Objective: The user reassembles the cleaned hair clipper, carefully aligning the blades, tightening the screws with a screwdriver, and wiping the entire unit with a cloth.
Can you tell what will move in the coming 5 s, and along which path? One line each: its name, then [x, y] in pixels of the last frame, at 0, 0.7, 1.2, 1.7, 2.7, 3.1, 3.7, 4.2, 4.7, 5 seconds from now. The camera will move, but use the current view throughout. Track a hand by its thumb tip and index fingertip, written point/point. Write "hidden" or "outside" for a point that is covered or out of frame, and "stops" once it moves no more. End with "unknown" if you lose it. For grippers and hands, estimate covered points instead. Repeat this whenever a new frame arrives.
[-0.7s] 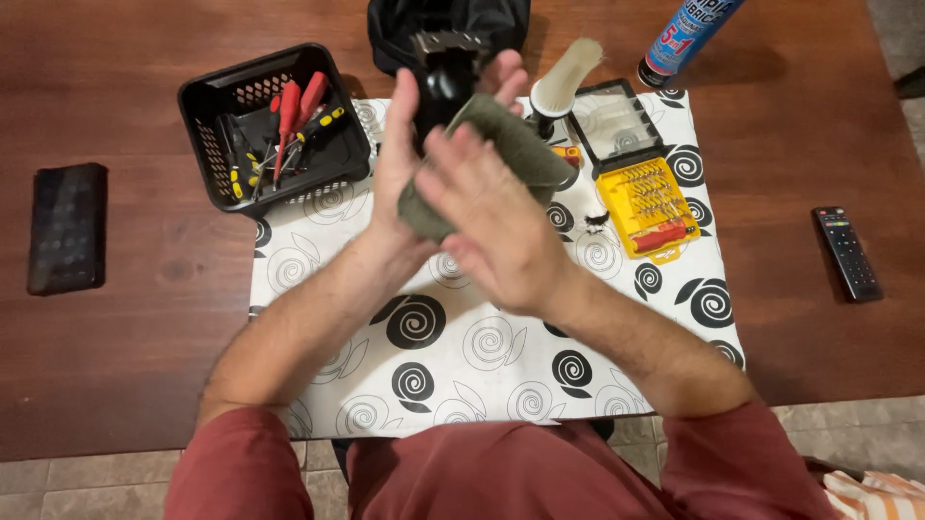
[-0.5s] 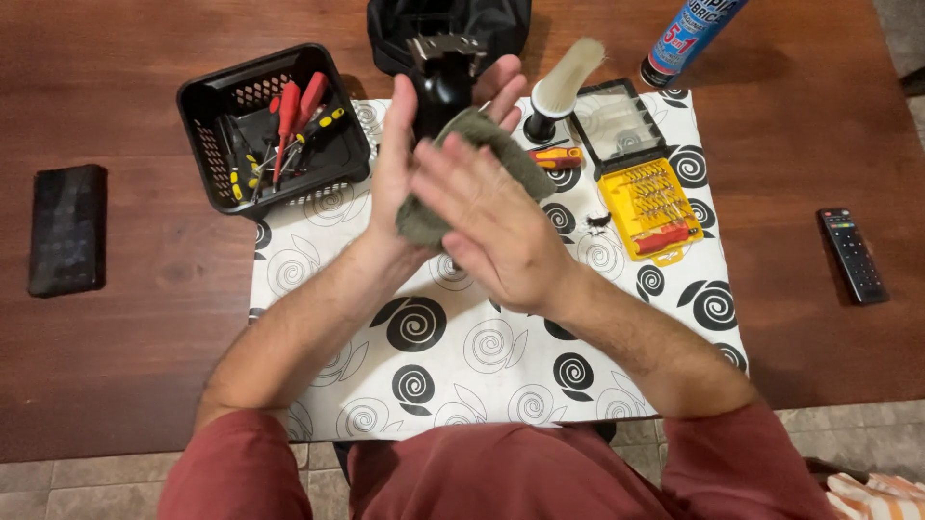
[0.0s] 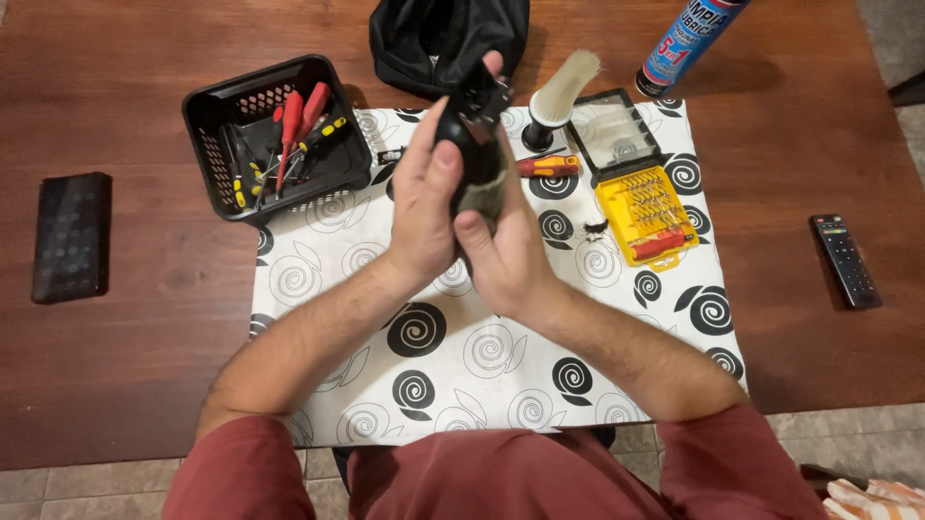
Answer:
black hair clipper: [471, 144] [490, 151] [481, 196] [455, 174] [419, 149] [444, 175] [438, 162] [438, 145] [428, 165] [445, 233]
olive green cloth: [487, 199] [500, 252] [508, 296] [496, 263] [496, 236] [492, 224] [467, 220] [454, 194] [439, 240] [454, 165]
left hand: [449, 149]/[468, 97] [477, 165]/[482, 88] [491, 179]/[502, 138] [486, 169]/[480, 125] [373, 68]/[421, 40] [415, 103]/[455, 73] [415, 130]/[489, 81] [428, 155]/[504, 106] [404, 129]/[480, 79] [427, 157]/[507, 86]
right hand: [469, 217]/[494, 122] [467, 231]/[495, 172] [492, 228]/[481, 232] [456, 238]/[477, 196] [501, 228]/[476, 191] [490, 214]/[473, 165] [497, 283]/[485, 206] [468, 235]/[464, 178] [450, 271]/[440, 218] [447, 211]/[446, 127]

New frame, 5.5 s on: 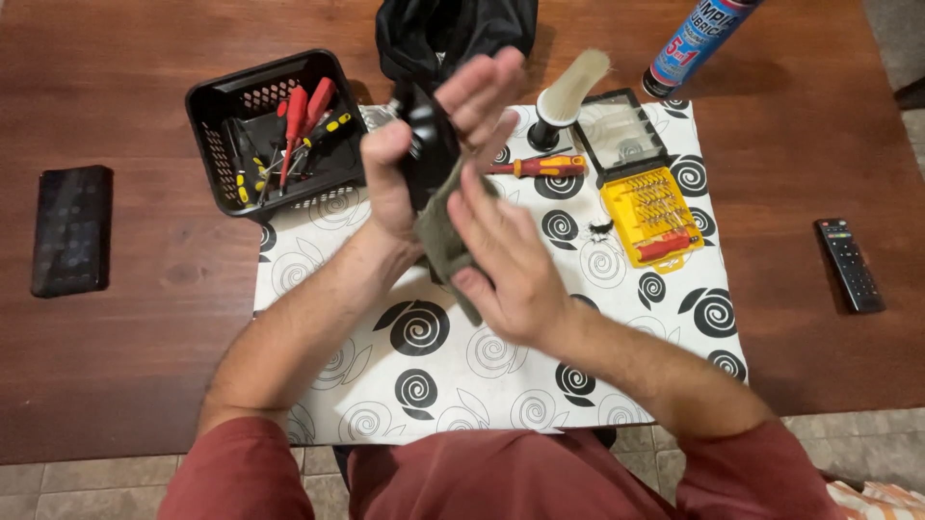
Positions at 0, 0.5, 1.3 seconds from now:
black hair clipper: [428, 162] [462, 217] [399, 144]
olive green cloth: [445, 238] [484, 214] [444, 248]
left hand: [409, 129]/[489, 62] [488, 177]/[537, 101] [362, 89]/[403, 27]
right hand: [456, 270]/[456, 200] [472, 215]/[474, 148] [452, 254]/[454, 203]

